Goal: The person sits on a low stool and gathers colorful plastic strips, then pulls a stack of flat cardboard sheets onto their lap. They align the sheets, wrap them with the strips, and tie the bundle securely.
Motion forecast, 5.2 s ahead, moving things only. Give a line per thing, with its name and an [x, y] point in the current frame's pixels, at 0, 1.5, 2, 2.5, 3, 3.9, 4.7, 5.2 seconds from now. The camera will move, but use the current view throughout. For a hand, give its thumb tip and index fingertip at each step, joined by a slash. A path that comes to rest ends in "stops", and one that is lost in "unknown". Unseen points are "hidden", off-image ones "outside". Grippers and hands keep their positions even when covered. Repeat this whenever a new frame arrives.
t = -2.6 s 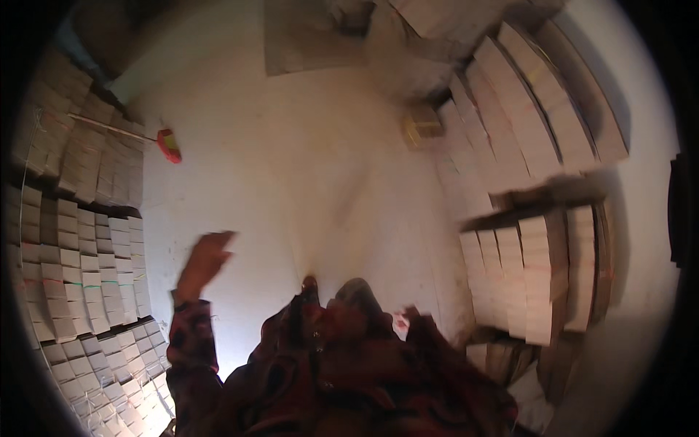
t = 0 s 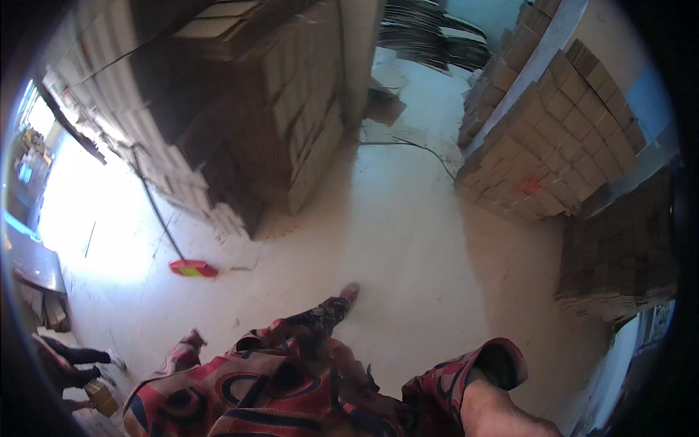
left hand: [211, 338]/[207, 334] [403, 69]/[400, 68] [382, 103]/[377, 105] [385, 38]/[381, 37] [403, 67]/[400, 71] [414, 47]/[413, 50] [430, 44]/[430, 48] [439, 44]/[438, 49]

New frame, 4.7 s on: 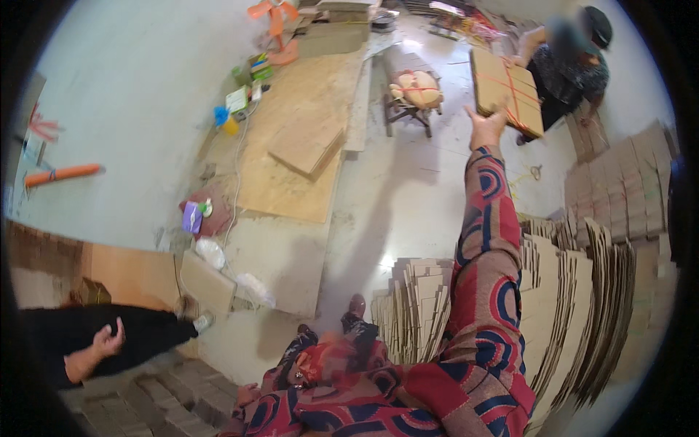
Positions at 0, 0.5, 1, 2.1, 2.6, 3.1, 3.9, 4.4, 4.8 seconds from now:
cardboard bundle tied with red strip: [506, 92] [327, 237] [118, 292] hidden hidden hidden hidden hidden hidden
left hand: [262, 384]/[263, 382] [274, 402]/[272, 397] [246, 414]/[252, 408] [279, 387]/[282, 384] [308, 307]/[310, 310] [336, 191]/[332, 205] [445, 106]/[438, 114] [469, 41]/[466, 44] [484, 20]/[482, 24]
right hand: [507, 101]/[499, 102] [397, 214]/[407, 192] [146, 290]/[149, 287] [372, 376]/[376, 375] [408, 360]/[401, 356] [439, 271]/[433, 273] [510, 109]/[510, 109] [504, 81]/[503, 83] [498, 44]/[498, 44]

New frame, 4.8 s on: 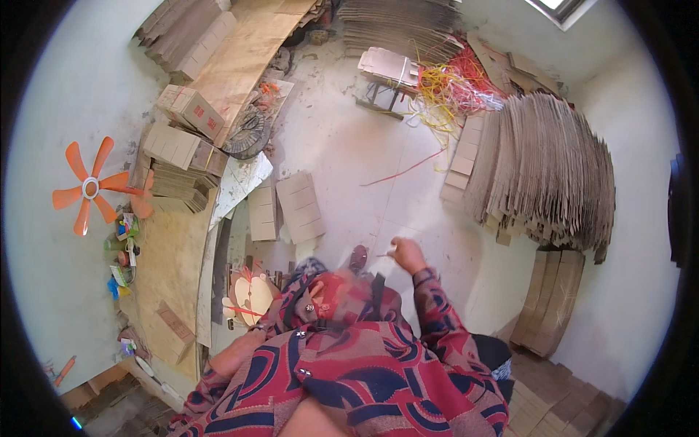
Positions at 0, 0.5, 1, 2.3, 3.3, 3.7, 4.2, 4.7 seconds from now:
left hand: [271, 343]/[273, 338] [270, 210]/[271, 204] [293, 101]/[296, 96] outside outside outside outside outside
right hand: [387, 254]/[393, 244] [418, 198]/[419, 200] [417, 134]/[416, 138] [381, 64]/[379, 66] [388, 49]/[387, 53] [391, 20]/[390, 24] outside outside

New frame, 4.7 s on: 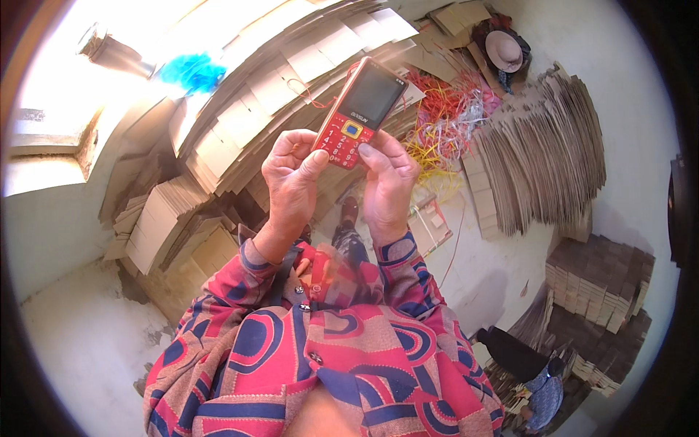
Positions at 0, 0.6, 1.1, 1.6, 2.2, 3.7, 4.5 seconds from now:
red keypad mobile phone: [359, 113] [367, 124] [355, 112] [343, 107] [333, 102] [217, 24] [234, 2]
left hand: [323, 152]/[315, 138] [327, 160]/[318, 144] [318, 154]/[314, 135] [311, 151]/[307, 133] [306, 149]/[307, 120] [210, 46]/[213, 34] [284, 69]/[289, 59]
right hand: [367, 146]/[362, 126] [371, 151]/[368, 131] [356, 157]/[363, 122] [349, 152]/[356, 118] [341, 146]/[346, 113] [417, 268]/[417, 263] [400, 279]/[399, 277]

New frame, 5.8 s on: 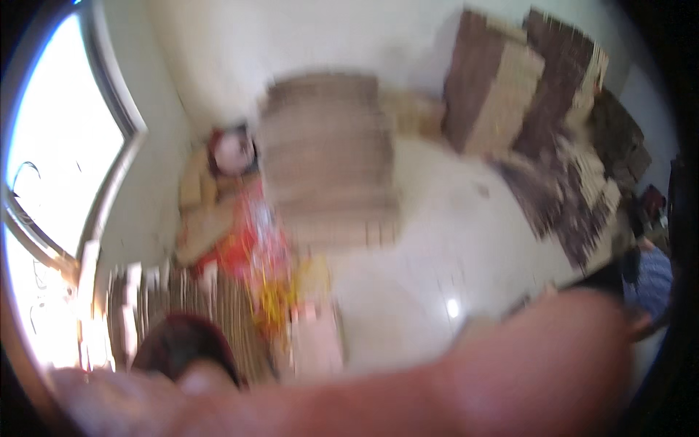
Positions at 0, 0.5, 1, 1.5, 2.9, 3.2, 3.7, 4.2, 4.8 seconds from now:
left hand: [428, 428]/[482, 399] [550, 363]/[591, 341] [364, 393]/[373, 383] [366, 374]/[367, 369] [351, 303]/[361, 304] [356, 303]/[363, 301] [352, 300]/[360, 297] [357, 302]/[361, 299] [357, 301]/[359, 296]
right hand: [383, 393]/[382, 392] [424, 417]/[421, 416] outside [390, 427]/[391, 428] [386, 389]/[400, 385] [386, 388]/[398, 381] [403, 379]/[410, 378] outside outside

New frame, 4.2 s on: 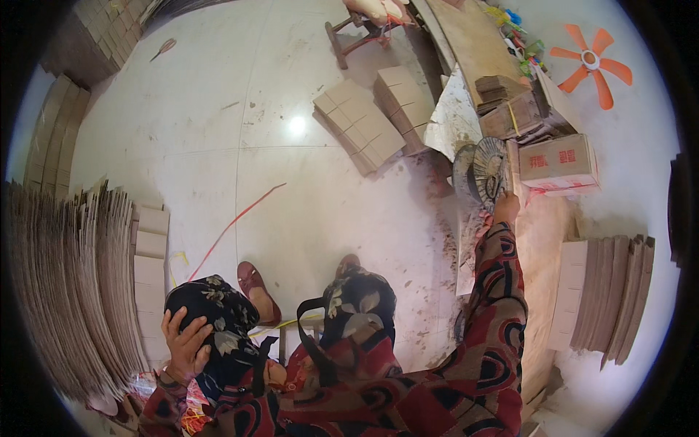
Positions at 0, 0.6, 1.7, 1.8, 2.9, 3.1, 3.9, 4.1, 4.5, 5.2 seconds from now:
red and yellow plastic strips: [226, 229] [226, 229] [226, 229] [226, 229] [218, 269] [218, 271] [241, 261] [243, 260] [212, 237] [141, 208]
left hand: [208, 347]/[205, 331] [206, 348]/[201, 333] [205, 353]/[200, 336] [196, 345]/[191, 328] [211, 281]/[208, 275] [209, 278]/[201, 273] [219, 299]/[213, 294] [220, 297]/[217, 293] [206, 281]/[207, 283] [170, 307]/[171, 305]
right hand: [501, 193]/[502, 193] [494, 189]/[500, 190] [445, 172]/[448, 154] [404, 181]/[403, 166] [254, 275]/[256, 270] [249, 272]/[253, 269] [254, 268]/[255, 263] [254, 267]/[256, 263] [252, 264]/[254, 263] [134, 241]/[139, 259]

